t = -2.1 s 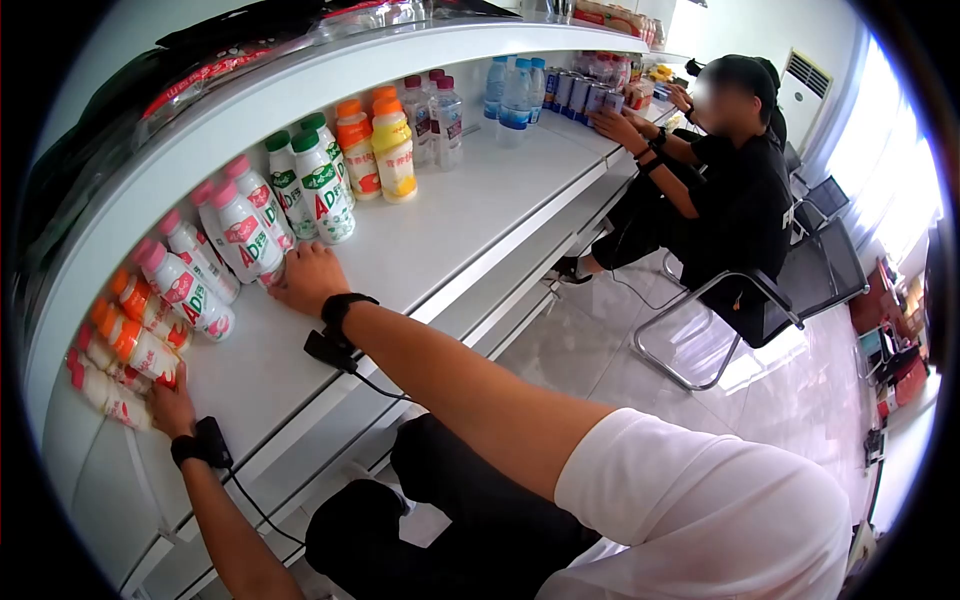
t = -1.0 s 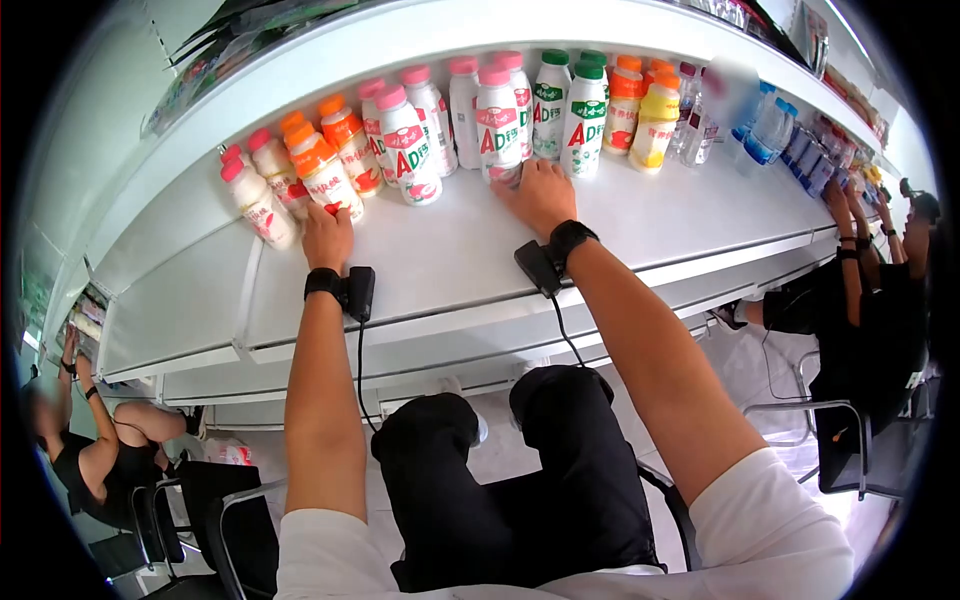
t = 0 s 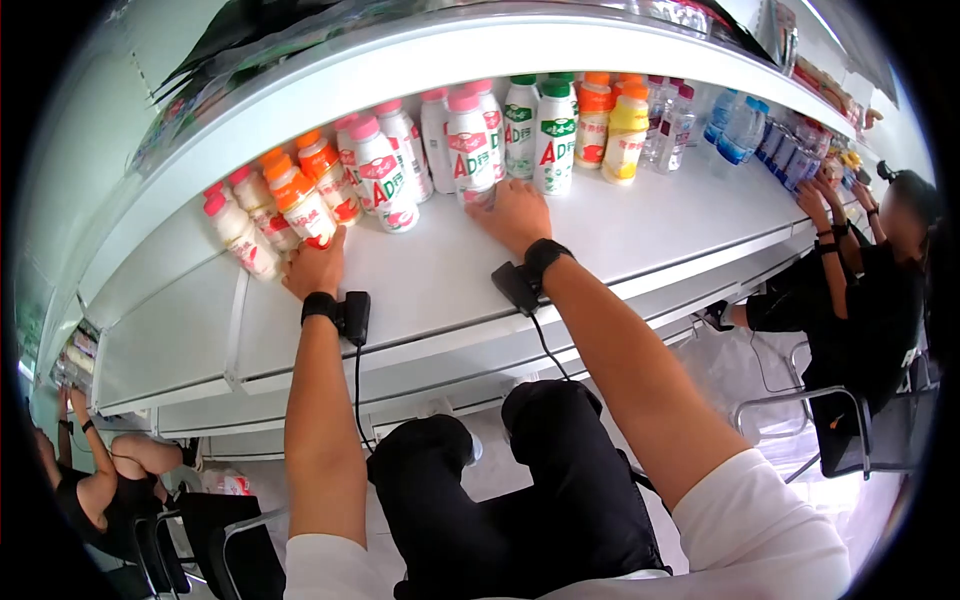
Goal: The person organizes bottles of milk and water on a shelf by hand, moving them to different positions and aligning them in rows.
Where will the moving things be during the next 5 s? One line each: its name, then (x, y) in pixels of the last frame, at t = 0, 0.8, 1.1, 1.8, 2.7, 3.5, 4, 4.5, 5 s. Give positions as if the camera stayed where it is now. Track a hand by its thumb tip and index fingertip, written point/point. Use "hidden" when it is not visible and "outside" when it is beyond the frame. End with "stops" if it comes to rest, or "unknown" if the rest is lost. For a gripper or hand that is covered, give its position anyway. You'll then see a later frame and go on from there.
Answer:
left hand: (343, 230)/(309, 243) (401, 229)/(364, 212) (403, 221)/(372, 215) (397, 219)/(376, 216) (395, 214)/(379, 217) (395, 218)/(376, 218) (409, 225)/(379, 212) (412, 229)/(383, 217) (418, 220)/(375, 213)
right hand: (473, 208)/(504, 197) (474, 209)/(501, 196) (496, 189)/(514, 180) (541, 182)/(567, 177) (650, 144)/(659, 155) (650, 157)/(680, 150) (648, 151)/(655, 162) (540, 188)/(570, 174) (541, 187)/(574, 171)

